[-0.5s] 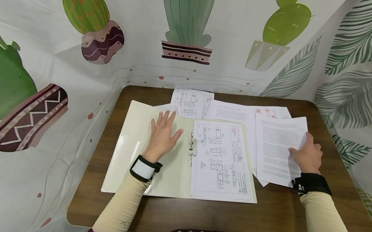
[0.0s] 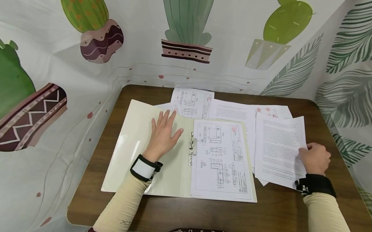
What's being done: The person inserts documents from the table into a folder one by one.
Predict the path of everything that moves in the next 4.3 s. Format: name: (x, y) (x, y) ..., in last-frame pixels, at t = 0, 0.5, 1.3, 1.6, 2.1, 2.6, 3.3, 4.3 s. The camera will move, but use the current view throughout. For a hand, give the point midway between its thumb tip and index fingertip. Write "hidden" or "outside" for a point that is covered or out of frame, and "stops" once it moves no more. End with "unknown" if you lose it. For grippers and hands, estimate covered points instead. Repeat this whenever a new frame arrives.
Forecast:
printed text sheet: (281, 151) (283, 151) (304, 130) (294, 128) (265, 133) (239, 145) (227, 153) (221, 157)
right hand: (303, 149) (306, 148) (324, 134) (310, 131) (283, 133) (260, 139) (244, 146) (238, 149)

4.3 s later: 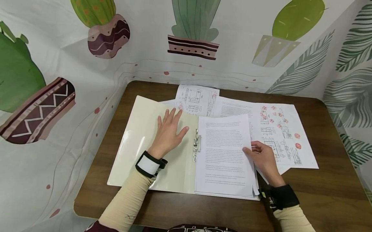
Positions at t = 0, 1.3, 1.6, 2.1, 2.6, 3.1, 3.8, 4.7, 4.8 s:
right hand: (243, 147) (242, 149) (244, 149) (247, 148) (264, 135) (287, 130) (294, 138) stops

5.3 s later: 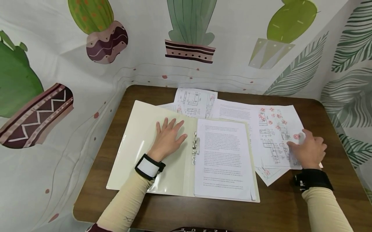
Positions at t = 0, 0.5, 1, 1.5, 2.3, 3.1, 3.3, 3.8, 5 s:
drawing sheet with many red stamps: (281, 136) (279, 137) (279, 136) (282, 136) (298, 125) (301, 119) (294, 121) (273, 127) (232, 152)
right hand: (295, 138) (303, 139) (304, 139) (307, 139) (331, 133) (329, 131) (319, 132) (296, 137) (254, 154)

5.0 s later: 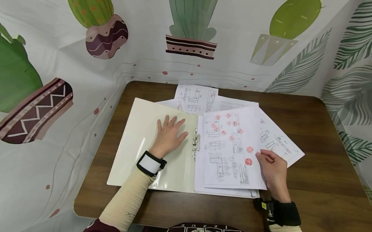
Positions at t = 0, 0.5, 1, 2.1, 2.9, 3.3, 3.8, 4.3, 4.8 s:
drawing sheet with many red stamps: (232, 150) (226, 153) (225, 155) stops
right hand: (255, 151) (250, 154) (247, 155) (245, 157) (245, 160) (244, 161) (248, 158) (263, 144) (276, 132)

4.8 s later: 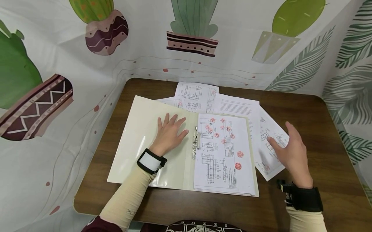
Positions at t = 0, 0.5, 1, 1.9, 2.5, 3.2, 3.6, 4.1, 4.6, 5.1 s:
right hand: (276, 130) (284, 124) (280, 127) (275, 134) (272, 135) (273, 134) (274, 133) (275, 133) (279, 134) (283, 133)

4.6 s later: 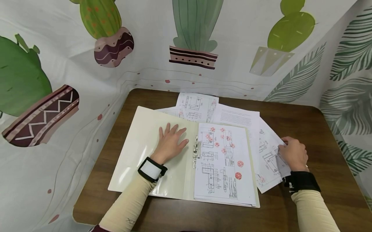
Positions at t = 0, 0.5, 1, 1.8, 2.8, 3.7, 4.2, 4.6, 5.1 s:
technical drawing sheet with small red mark: (266, 150) (268, 149) (274, 144) (292, 132) (285, 131) (261, 143) (244, 152) (235, 156) (225, 160)
right hand: (279, 143) (282, 141) (292, 137) (328, 131) (313, 141) (283, 153) (268, 159) (259, 162) (250, 164)

